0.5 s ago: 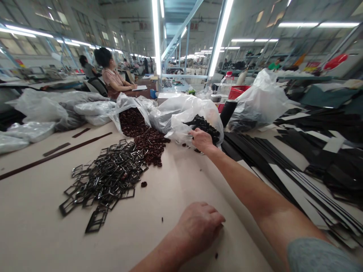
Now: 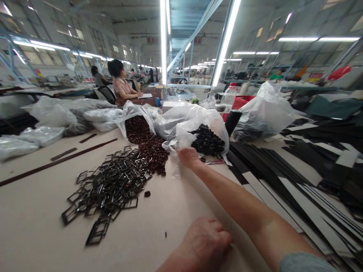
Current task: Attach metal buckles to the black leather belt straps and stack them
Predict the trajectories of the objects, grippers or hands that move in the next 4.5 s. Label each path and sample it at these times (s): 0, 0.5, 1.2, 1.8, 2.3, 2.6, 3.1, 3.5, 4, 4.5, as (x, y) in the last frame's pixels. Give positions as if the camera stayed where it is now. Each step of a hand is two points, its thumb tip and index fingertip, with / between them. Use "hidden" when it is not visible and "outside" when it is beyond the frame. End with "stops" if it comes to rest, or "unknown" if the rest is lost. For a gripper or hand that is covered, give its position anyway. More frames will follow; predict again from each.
white plastic bag of black loops: (201, 132) (202, 131) (202, 131) (194, 137) (198, 141) (199, 144) stops
black leather keeper loop: hidden hidden hidden hidden hidden hidden hidden hidden (238, 177) (239, 270)
left hand: (229, 248)/(226, 248) (228, 238)/(230, 239) (228, 247)/(223, 246) (223, 240)/(226, 245) (223, 242)/(230, 245) (227, 243)/(232, 246) (224, 236)/(230, 237) (218, 228)/(223, 228) (217, 226)/(223, 223) (237, 261)/(233, 257)
right hand: (175, 157)/(177, 152) (168, 142)/(171, 139) (179, 138)/(182, 135) (164, 151)/(166, 148) (175, 166)/(173, 158) (265, 174)/(265, 165) (243, 165)/(243, 159) (220, 158)/(221, 153) (239, 179)/(234, 179) outside

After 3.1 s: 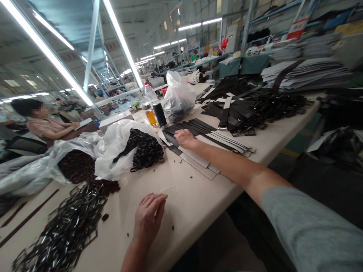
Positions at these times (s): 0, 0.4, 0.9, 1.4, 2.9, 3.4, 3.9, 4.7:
black leather keeper loop: hidden hidden (168, 154) (164, 214) hidden hidden hidden (136, 240)
black leather belt strap: hidden hidden hidden hidden hidden hidden (206, 138) (178, 225)
left hand: (161, 201)/(167, 198) (157, 198)/(162, 196) (155, 198)/(159, 193) (164, 210)/(166, 209) unknown
right hand: (174, 142)/(174, 137) (161, 146)/(161, 141) (168, 155)/(168, 156) (167, 212)/(167, 215) (218, 144)/(216, 147) (200, 140)/(206, 136) (202, 134)/(205, 132) (196, 231)/(187, 219)

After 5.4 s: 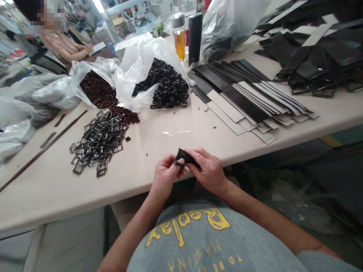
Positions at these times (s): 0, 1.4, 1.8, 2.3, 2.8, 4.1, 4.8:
black leather keeper loop: (178, 163) (185, 162) (186, 162) (185, 163) (185, 162) (186, 161) hidden
black leather belt strap: (190, 159) (198, 163) (196, 165) (191, 164) (194, 166) (194, 164) (195, 159)
left hand: (183, 159)/(181, 165) (181, 159)/(183, 156) (185, 163)/(183, 154) (182, 158)/(190, 152) (182, 162)/(182, 157) (177, 159)/(178, 164) (181, 154)/(183, 164)
right hand: (187, 161)/(183, 151) (190, 165)/(185, 163) (192, 164)/(186, 162) (193, 166)/(185, 163) (190, 167)/(186, 161) (196, 163)/(195, 165) (192, 165)/(191, 153)

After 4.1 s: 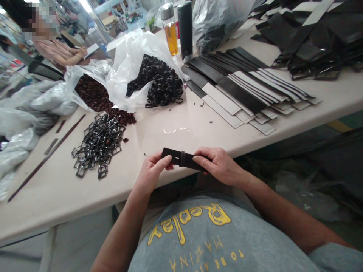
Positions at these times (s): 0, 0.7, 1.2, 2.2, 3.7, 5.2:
black leather belt strap: (190, 161) (190, 156) (189, 158) (193, 153) (178, 165) (182, 164)
metal belt buckle: hidden hidden hidden (137, 181) (161, 161) (178, 162)
left hand: (173, 157)/(174, 162) (176, 152)/(179, 161) (146, 156)/(151, 157) (137, 188)/(141, 184) (160, 166)/(160, 167) (172, 163)/(171, 162)
right hand: (193, 160)/(192, 162) (188, 163)/(187, 150) (188, 160)/(186, 156) (191, 157)/(189, 153) (178, 168)/(180, 163) (183, 172)/(180, 175)

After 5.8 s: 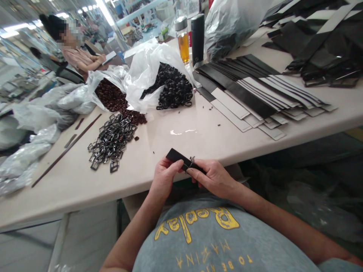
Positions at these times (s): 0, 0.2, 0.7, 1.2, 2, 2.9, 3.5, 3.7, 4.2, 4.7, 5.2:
black leather keeper loop: hidden hidden hidden hidden (213, 158) (222, 112) (228, 104) (227, 104) (221, 108) (214, 112) (214, 114)
black leather belt strap: (186, 162) (185, 164) (187, 165) (194, 172) (241, 103) (219, 101) (225, 96) (224, 96) (220, 100) (214, 104) (214, 106)
metal belt buckle: (191, 164) (190, 166) (192, 161) (188, 163) hidden (224, 140) (230, 136) (231, 135) (225, 134) (220, 136) hidden
black leather keeper loop: hidden hidden hidden hidden hidden hidden hidden (194, 102) (212, 125) (217, 124) (214, 130)
left hand: (183, 162)/(180, 162) (181, 165)/(179, 163) (177, 168)/(185, 165) (188, 174)/(188, 161) (210, 163)/(211, 168) (233, 144)/(229, 146) (188, 107)/(191, 107) (193, 105)/(194, 105) (216, 122)/(208, 126) (219, 125)/(214, 119) (215, 127)/(216, 127)
right hand: (188, 170)/(188, 176) (189, 171)/(189, 178) (189, 167)/(190, 174) (192, 172)/(195, 180) (234, 132)/(229, 138) (225, 130)/(211, 135) (230, 124)/(220, 129) (229, 123)/(220, 129) (220, 127)/(217, 136) (216, 131)/(214, 139) (215, 133)/(211, 139)

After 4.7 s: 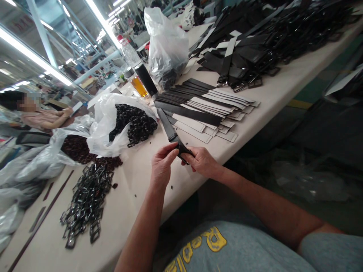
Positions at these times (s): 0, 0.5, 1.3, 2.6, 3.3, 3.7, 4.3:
black leather belt strap: (170, 131) (170, 133) (171, 131) (173, 133) (161, 141) stops
metal belt buckle: (186, 157) hidden hidden (195, 159) (155, 122) (155, 123) hidden
black leather keeper loop: (178, 149) (178, 155) (184, 153) (188, 152) hidden hidden hidden
left hand: (179, 150)/(175, 144) (176, 152)/(180, 150) (183, 158)/(181, 153) (170, 143)/(174, 146) (180, 149)/(184, 146) (178, 151)/(179, 149) (183, 151)/(185, 149)

